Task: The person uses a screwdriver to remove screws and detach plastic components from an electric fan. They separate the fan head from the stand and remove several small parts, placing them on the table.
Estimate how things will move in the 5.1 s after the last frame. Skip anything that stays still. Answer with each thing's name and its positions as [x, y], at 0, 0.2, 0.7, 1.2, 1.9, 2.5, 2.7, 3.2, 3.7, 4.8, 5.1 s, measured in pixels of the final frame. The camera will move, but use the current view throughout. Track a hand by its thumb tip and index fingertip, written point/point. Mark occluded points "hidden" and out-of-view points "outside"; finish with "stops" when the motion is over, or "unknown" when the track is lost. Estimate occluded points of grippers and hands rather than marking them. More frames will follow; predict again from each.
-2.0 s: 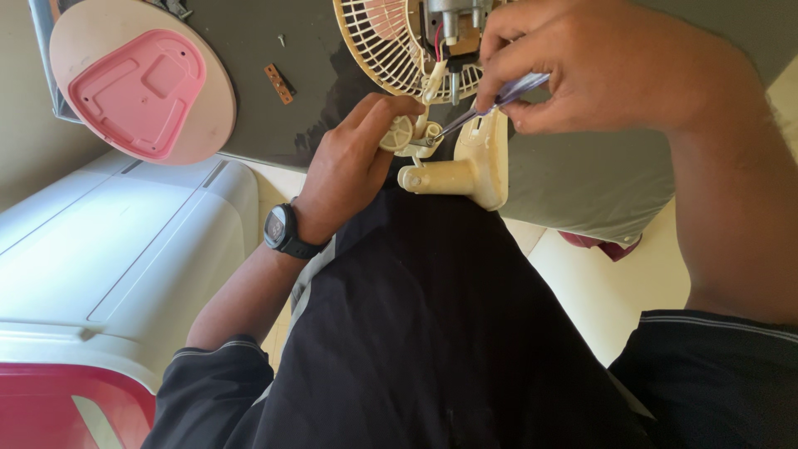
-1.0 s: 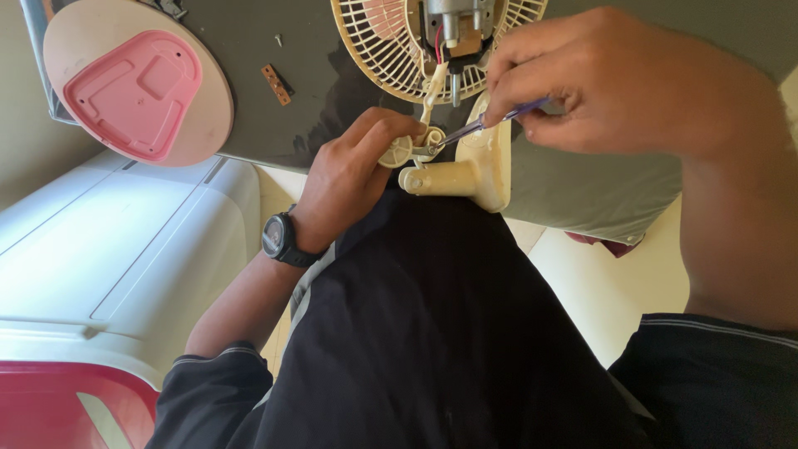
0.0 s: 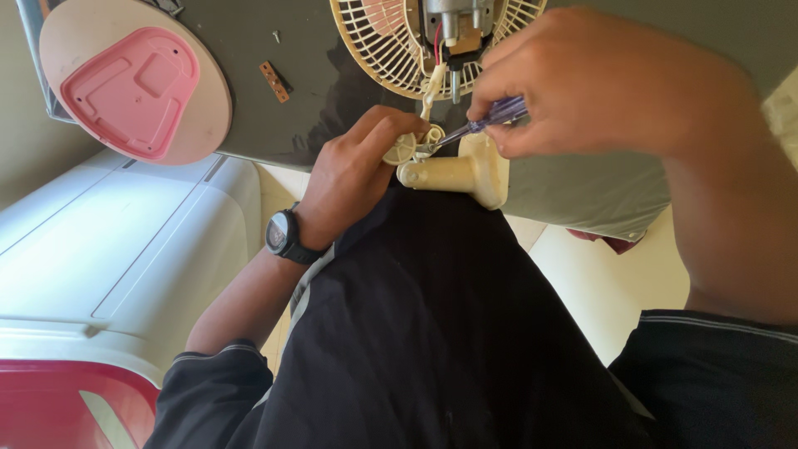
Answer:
purple-handled screwdriver: [486, 120] [487, 117] [473, 125] [450, 137] [442, 140] [445, 139] [443, 135] [444, 134] hidden [441, 128] [450, 123]
cream plastic gear with metal link arm: [400, 148] [397, 145] [400, 144] [403, 145] [399, 136] stops
left hand: [384, 152]/[419, 124] [384, 153]/[417, 124] [389, 147]/[419, 123] [385, 145]/[421, 124] [381, 138]/[412, 121] stops
right hand: [486, 136]/[482, 117] [484, 131]/[499, 117] [480, 129]/[525, 120] [460, 136]/[496, 121] [451, 148]/[475, 136] [455, 138]/[480, 131] [452, 139]/[476, 133] [451, 138]/[476, 130] [448, 157]/[479, 145] [447, 139]/[478, 121] [450, 139]/[465, 103]

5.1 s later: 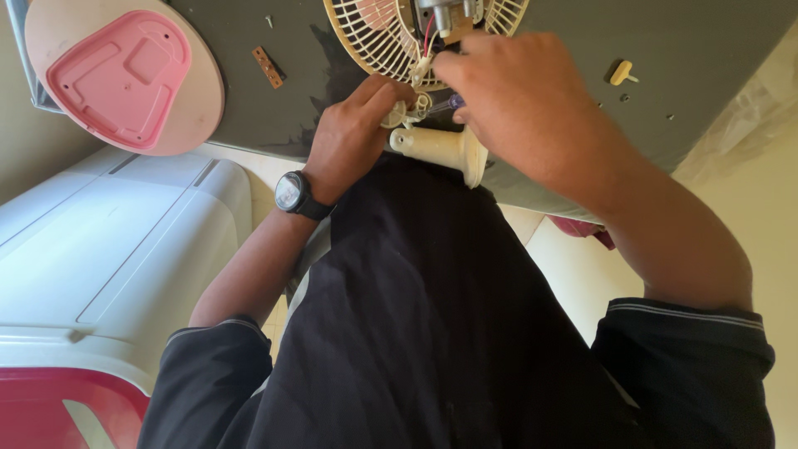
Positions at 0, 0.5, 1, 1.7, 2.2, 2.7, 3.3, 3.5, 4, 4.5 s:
purple-handled screwdriver: [446, 105] [440, 106] [435, 107] [434, 110] [473, 93] [404, 101] [402, 109] [408, 97] stops
right hand: [446, 121]/[461, 85] [443, 112]/[458, 81] [441, 101]/[482, 93] [444, 109]/[485, 99] [473, 104]/[511, 91] [419, 120]/[436, 107] [429, 123]/[431, 111] [415, 125]/[435, 116] [427, 120]/[437, 114] [422, 119]/[438, 113]

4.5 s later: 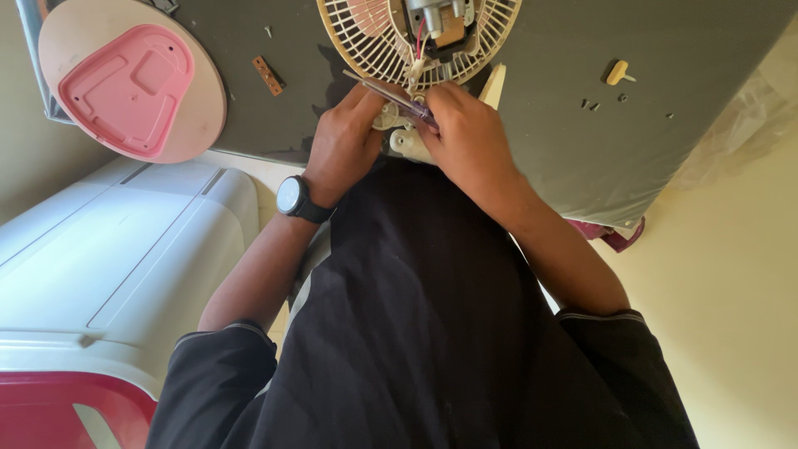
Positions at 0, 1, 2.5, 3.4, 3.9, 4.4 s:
purple-handled screwdriver: [401, 101] [587, 37] [649, 48] [558, 145] [521, 170] [526, 175]
cream plastic gear with metal link arm: [387, 116] [382, 110] [360, 87] [402, 100] [418, 119] [437, 126]
left hand: [372, 125]/[399, 91] [383, 116]/[397, 92] [350, 58]/[378, 76] [375, 70]/[437, 83] [392, 102]/[432, 92] [419, 118]/[454, 95]
right hand: [420, 122]/[435, 115] [534, 57]/[563, 74] [598, 39]/[612, 67] [556, 167]/[557, 146] [519, 180]/[527, 156] [525, 186]/[534, 163]

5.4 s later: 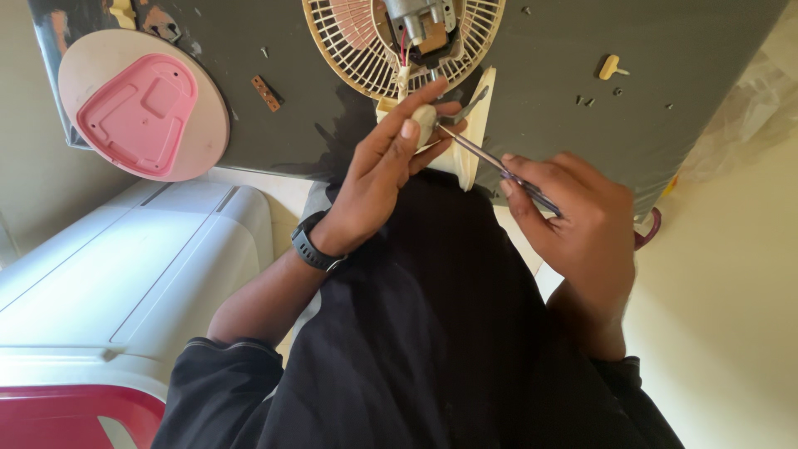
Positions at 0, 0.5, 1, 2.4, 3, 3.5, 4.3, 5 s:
purple-handled screwdriver: [509, 175] [505, 170] [497, 158] [541, 96] [537, 112] [609, 164] [557, 208] [557, 193]
cream plastic gear with metal link arm: [423, 123] [425, 124] [421, 117] [449, 133] [461, 166] [458, 162] [455, 173] [452, 165]
left hand: [406, 124]/[437, 84] [409, 121]/[434, 85] [400, 112]/[432, 82] [446, 138]/[449, 104] [483, 199]/[488, 147] [480, 183]/[488, 140] [477, 195]/[493, 157] [471, 187]/[490, 150]
right hand: [507, 178]/[511, 155] [501, 174]/[530, 183] [494, 173]/[526, 182] [510, 127]/[518, 141] [519, 144]/[529, 154] [632, 172]/[635, 160] [574, 230]/[589, 207] [561, 211]/[580, 189]

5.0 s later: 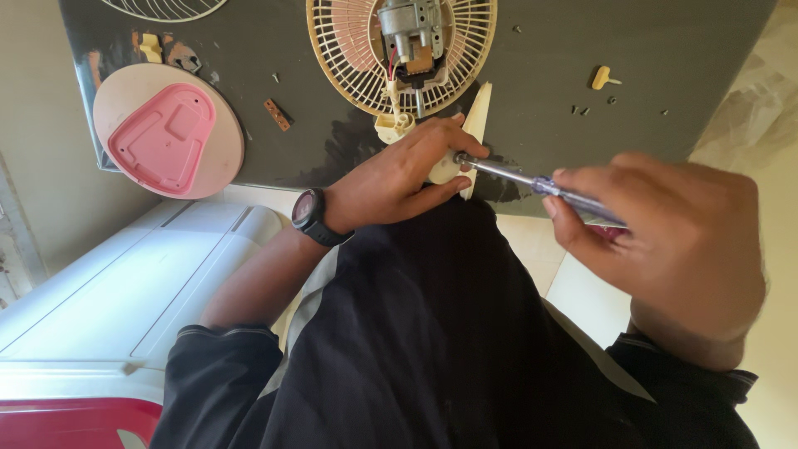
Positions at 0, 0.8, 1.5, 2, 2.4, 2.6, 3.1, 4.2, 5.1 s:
purple-handled screwdriver: [544, 186] [541, 175] [541, 171] [539, 176] [533, 175] [532, 174] [539, 175] [532, 175] [534, 162]
left hand: [466, 186]/[482, 150] [464, 182]/[476, 150] [464, 188]/[481, 154] [467, 189]/[480, 153] [466, 185]/[478, 149] [468, 184]/[481, 147] [467, 187]/[480, 151] [463, 182]/[472, 151] [461, 171]/[464, 140]
right hand: [548, 203]/[566, 181] [549, 188]/[596, 195] [537, 194]/[586, 169] [534, 187]/[582, 181] [550, 173]/[600, 199] [539, 178]/[593, 184] [547, 188]/[594, 198] [524, 194]/[551, 112] [536, 173]/[554, 124]

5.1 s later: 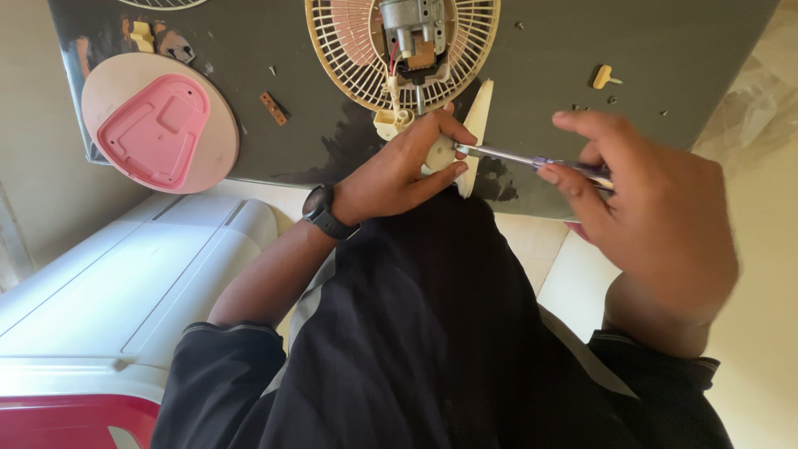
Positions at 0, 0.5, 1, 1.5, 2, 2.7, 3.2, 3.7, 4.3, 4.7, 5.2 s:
purple-handled screwdriver: [539, 162] [530, 127] [523, 140] [530, 141] [530, 128] [534, 182] [530, 182] [528, 176] [526, 173] stops
left hand: [463, 170]/[467, 139] [465, 173]/[467, 141] [466, 182]/[470, 135] [464, 172]/[469, 139] [461, 159]/[464, 139] [461, 157]/[459, 133] [459, 155]/[456, 135] stops
right hand: [540, 173]/[559, 124] [508, 165]/[512, 145] [501, 170]/[506, 167] [506, 166]/[514, 159] [521, 153]/[524, 119] [541, 180]/[545, 169] [541, 181]/[548, 174] [535, 193]/[544, 173] [522, 189]/[563, 187] [527, 180]/[565, 184] [517, 186]/[547, 175]

